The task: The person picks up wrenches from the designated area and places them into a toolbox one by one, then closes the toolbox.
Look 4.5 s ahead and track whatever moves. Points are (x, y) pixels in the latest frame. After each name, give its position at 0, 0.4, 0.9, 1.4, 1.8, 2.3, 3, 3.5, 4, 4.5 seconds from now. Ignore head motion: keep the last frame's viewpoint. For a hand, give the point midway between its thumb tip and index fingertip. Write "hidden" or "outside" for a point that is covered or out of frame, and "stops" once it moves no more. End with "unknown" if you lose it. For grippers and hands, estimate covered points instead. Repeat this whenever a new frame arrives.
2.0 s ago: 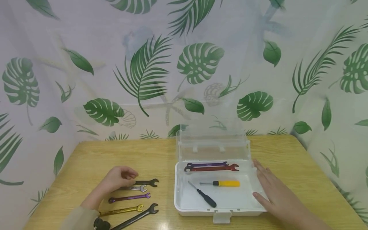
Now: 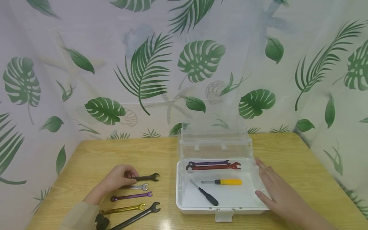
black combination wrench: (140, 178) (139, 177) (139, 174) (144, 167) (149, 164) (159, 158) (181, 156) (197, 156) (209, 156) (216, 161)
left hand: (147, 175) (147, 173) (147, 170) (152, 164) (156, 160) (165, 156) (185, 152) (199, 152) (211, 151) (217, 154)

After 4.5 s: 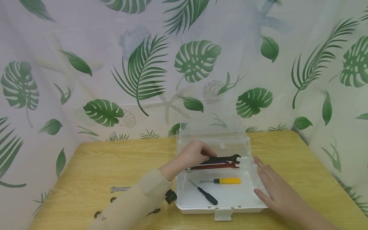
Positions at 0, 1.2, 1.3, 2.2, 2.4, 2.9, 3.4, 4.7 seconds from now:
left hand: (215, 154) (208, 150) (207, 150) (193, 149) (189, 150) (178, 152) (167, 157) (143, 170)

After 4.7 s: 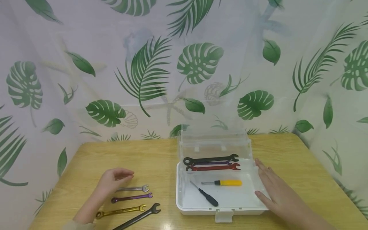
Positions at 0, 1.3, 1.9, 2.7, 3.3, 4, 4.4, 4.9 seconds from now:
silver wrench: (131, 188) (131, 188) (132, 187) (133, 187) (134, 187) (134, 184) (134, 180) (139, 175)
left hand: (144, 170) (144, 182) (145, 183) (145, 183) (145, 181) (146, 179) (148, 176) (152, 172)

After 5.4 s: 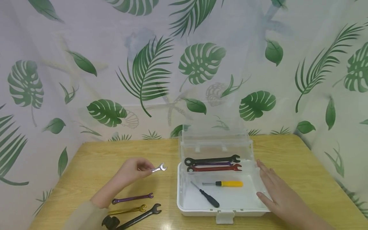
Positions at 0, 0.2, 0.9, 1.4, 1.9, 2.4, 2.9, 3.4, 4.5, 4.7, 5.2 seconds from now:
silver wrench: (152, 171) (157, 168) (172, 164) (186, 161) (201, 159) (212, 162) (213, 164) (213, 164) (210, 167) stops
left hand: (161, 167) (165, 165) (179, 160) (191, 157) (205, 155) (213, 158) (215, 158) (216, 158) (211, 154) (208, 153) (198, 155)

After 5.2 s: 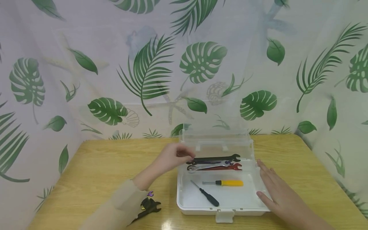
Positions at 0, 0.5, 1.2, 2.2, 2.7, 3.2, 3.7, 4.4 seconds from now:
small purple wrench: (150, 194) (150, 194) (150, 194) (150, 194) (150, 194) (150, 194) (139, 196) (141, 196)
left hand: (198, 154) (183, 155) (159, 159) (148, 176) (150, 183) (151, 188) stops

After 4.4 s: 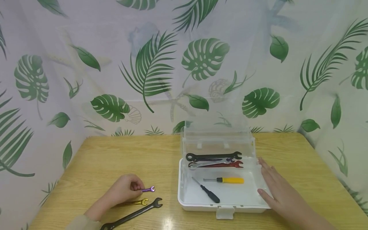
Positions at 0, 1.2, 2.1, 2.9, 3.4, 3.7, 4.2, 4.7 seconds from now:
small purple wrench: (141, 190) (143, 187) (148, 174) (168, 163) (182, 160) (190, 157) (202, 154) (214, 155)
left hand: (152, 186) (154, 183) (158, 170) (177, 159) (188, 156) (195, 153) (207, 150) (218, 150)

